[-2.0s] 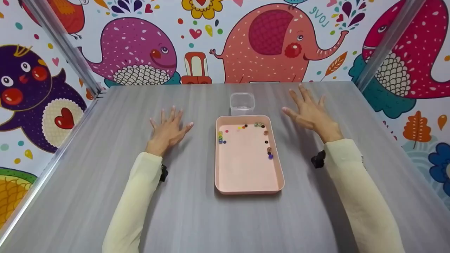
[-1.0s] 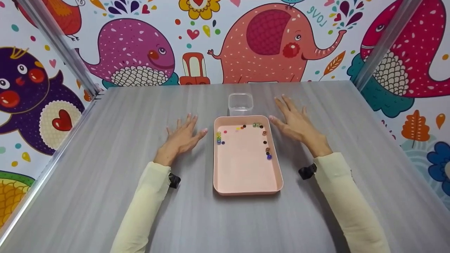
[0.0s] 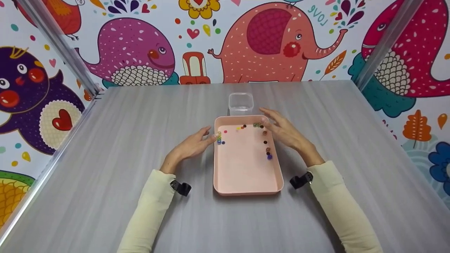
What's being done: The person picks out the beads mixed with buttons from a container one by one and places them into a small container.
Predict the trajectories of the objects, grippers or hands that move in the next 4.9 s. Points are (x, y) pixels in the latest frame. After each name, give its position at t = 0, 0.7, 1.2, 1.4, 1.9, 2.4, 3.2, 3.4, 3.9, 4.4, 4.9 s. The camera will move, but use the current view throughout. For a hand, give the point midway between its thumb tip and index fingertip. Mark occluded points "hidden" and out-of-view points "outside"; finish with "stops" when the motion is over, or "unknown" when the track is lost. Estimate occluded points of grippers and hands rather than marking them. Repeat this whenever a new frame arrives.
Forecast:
left hand: (213, 134) (217, 142) (215, 146) stops
right hand: (260, 117) (253, 126) (248, 128) (247, 129) (241, 134) (236, 136) (230, 141) (228, 141) (228, 142) (226, 145) (223, 146)

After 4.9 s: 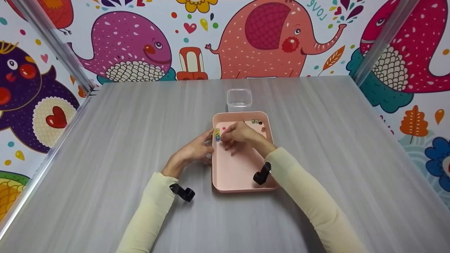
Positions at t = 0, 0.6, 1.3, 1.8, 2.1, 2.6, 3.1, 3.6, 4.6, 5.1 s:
blue bead: (218, 140) (218, 140) (218, 139) (219, 139) (218, 139) (219, 137) (220, 134) (222, 129) (234, 110) (238, 105)
right hand: (221, 142) (220, 143) (219, 143) (219, 143) (220, 143) (219, 143) (221, 139) (223, 132) (234, 115) (239, 109)

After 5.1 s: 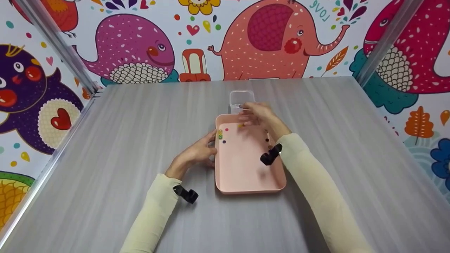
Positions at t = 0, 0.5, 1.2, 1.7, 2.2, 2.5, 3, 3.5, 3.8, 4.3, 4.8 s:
right hand: (241, 110) (247, 107) (249, 106) (249, 107) (250, 107) (249, 108) (249, 110) (245, 115) (241, 119) (236, 124) (232, 128)

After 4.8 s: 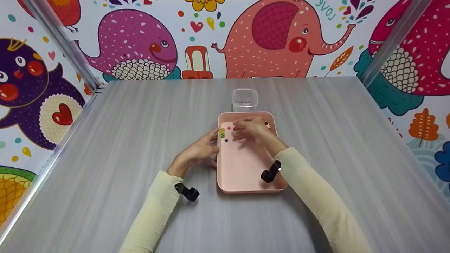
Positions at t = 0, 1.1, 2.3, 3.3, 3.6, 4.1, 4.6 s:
right hand: (234, 127) (226, 136) (223, 139) (225, 139) (224, 140) (224, 138) (222, 135)

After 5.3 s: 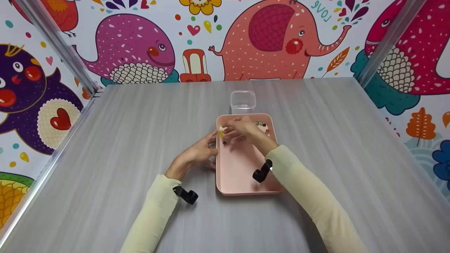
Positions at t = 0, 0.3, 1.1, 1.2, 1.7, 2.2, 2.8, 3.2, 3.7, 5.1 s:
green bead: (223, 126) (226, 122) (235, 112) (236, 112) (240, 107) (245, 105) (247, 104) (247, 105) hidden hidden
right hand: (224, 129) (226, 125) (235, 117) (236, 116) (241, 112) (246, 108) (248, 107) (248, 108) (248, 108) (245, 113)

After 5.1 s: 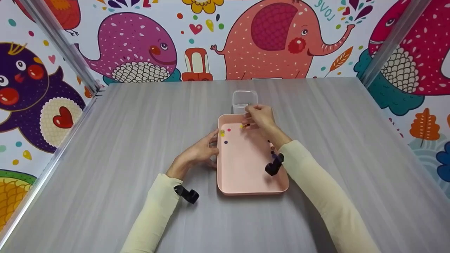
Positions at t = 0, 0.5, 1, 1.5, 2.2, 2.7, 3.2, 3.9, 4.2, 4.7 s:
right hand: (246, 113) (241, 116) (237, 119) (235, 123) (229, 128) (226, 131) (224, 132) stops

